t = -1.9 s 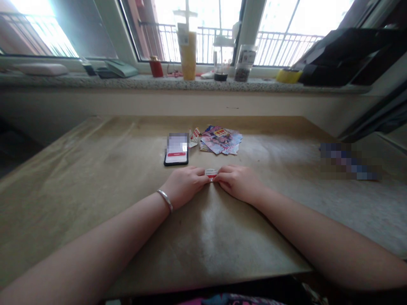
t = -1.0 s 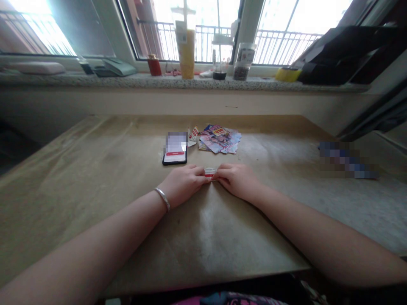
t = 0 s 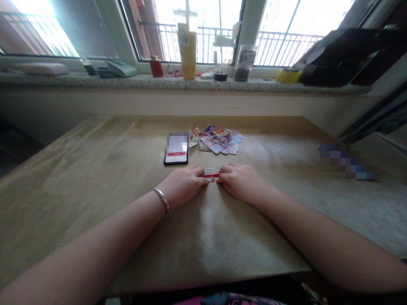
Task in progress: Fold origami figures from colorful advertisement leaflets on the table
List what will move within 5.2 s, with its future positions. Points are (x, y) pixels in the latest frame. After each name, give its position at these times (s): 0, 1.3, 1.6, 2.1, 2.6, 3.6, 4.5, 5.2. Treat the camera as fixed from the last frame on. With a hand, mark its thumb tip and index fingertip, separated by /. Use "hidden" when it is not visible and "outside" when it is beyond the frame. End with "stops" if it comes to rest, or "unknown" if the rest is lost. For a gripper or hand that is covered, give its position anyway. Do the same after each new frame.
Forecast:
left hand: (204, 183)/(206, 185) (203, 183)/(215, 181) (208, 185)/(215, 182) (210, 185)/(217, 181) (205, 182)/(210, 180) (212, 190)/(209, 186) (206, 180)/(212, 176) (207, 183)/(205, 182)
right hand: (221, 181)/(220, 184) (226, 174)/(219, 173) (223, 176)/(216, 174) (222, 178)/(217, 178) (221, 183)/(217, 184) (220, 182)/(215, 180) (218, 183)/(215, 182) (213, 186)/(214, 183)

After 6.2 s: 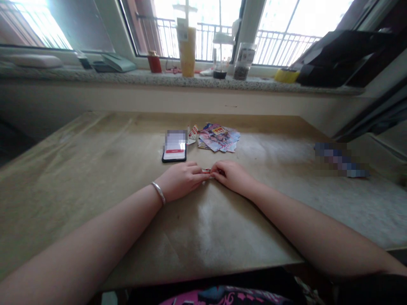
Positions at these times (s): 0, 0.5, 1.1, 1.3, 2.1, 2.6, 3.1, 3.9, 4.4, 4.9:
left hand: (204, 181)/(211, 177) (203, 179)/(210, 178) (204, 178)/(210, 178) (203, 178)/(211, 178) (204, 180)/(212, 178) (204, 182)/(204, 182) (201, 181)/(210, 179) (200, 181)/(198, 183) (197, 181)/(197, 184) (201, 181)/(203, 179)
right hand: (213, 175)/(212, 175) (216, 178)/(214, 178) (216, 178)/(214, 179) (217, 177)/(213, 179) (217, 177)/(214, 179) (215, 180)/(214, 182) (218, 178)/(214, 179) (220, 178)/(218, 181) stops

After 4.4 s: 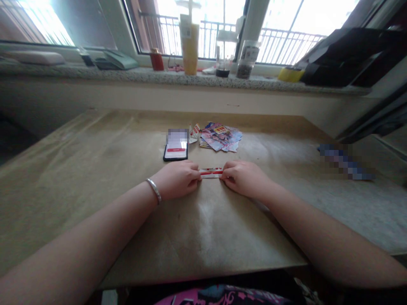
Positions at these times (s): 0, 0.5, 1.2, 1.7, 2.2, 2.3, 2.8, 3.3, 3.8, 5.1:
left hand: (197, 181)/(198, 183) (201, 180)/(204, 178) (206, 180)/(211, 177) (207, 179)/(210, 174) (204, 172)/(208, 170) (204, 171)/(208, 170) (205, 170)/(208, 171) (205, 171)/(207, 171) (205, 175)/(208, 174) (207, 176)/(208, 175)
right hand: (224, 178)/(223, 181) (222, 178)/(221, 180) (215, 177)/(215, 176) (215, 176)/(214, 175) (215, 169)/(214, 171) (215, 168)/(214, 170) (214, 167)/(212, 169) (213, 170)/(213, 170) (214, 177)/(215, 174) (213, 176)/(215, 172)

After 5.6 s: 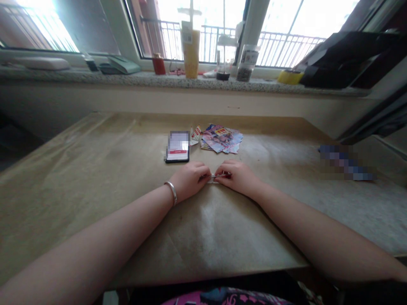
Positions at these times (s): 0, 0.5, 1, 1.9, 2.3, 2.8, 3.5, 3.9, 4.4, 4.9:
right hand: (216, 179)/(217, 177) (217, 178)/(219, 178) (220, 176)/(221, 178) (225, 166)/(225, 169) (222, 170)/(224, 172) (223, 171)/(222, 172) (216, 176)/(216, 177) (217, 177)/(217, 178) (214, 178)/(216, 180) (214, 182)/(216, 182)

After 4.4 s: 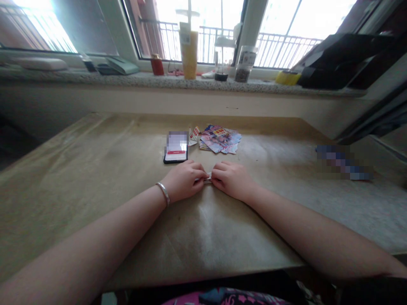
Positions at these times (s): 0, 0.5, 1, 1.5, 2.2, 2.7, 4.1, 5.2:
left hand: (203, 180)/(208, 180) (204, 181)/(208, 181) (207, 184)/(208, 187) (209, 187)/(213, 185) (208, 189)/(217, 181) (208, 188)/(218, 180) (200, 183)/(210, 183) (206, 182)/(207, 181)
right hand: (212, 179)/(215, 180) (212, 182)/(214, 182) (217, 178)/(216, 178) (217, 176)/(216, 175) (219, 172)/(212, 171) (216, 170)/(209, 168) (218, 177)/(217, 178) (217, 181)/(215, 180)

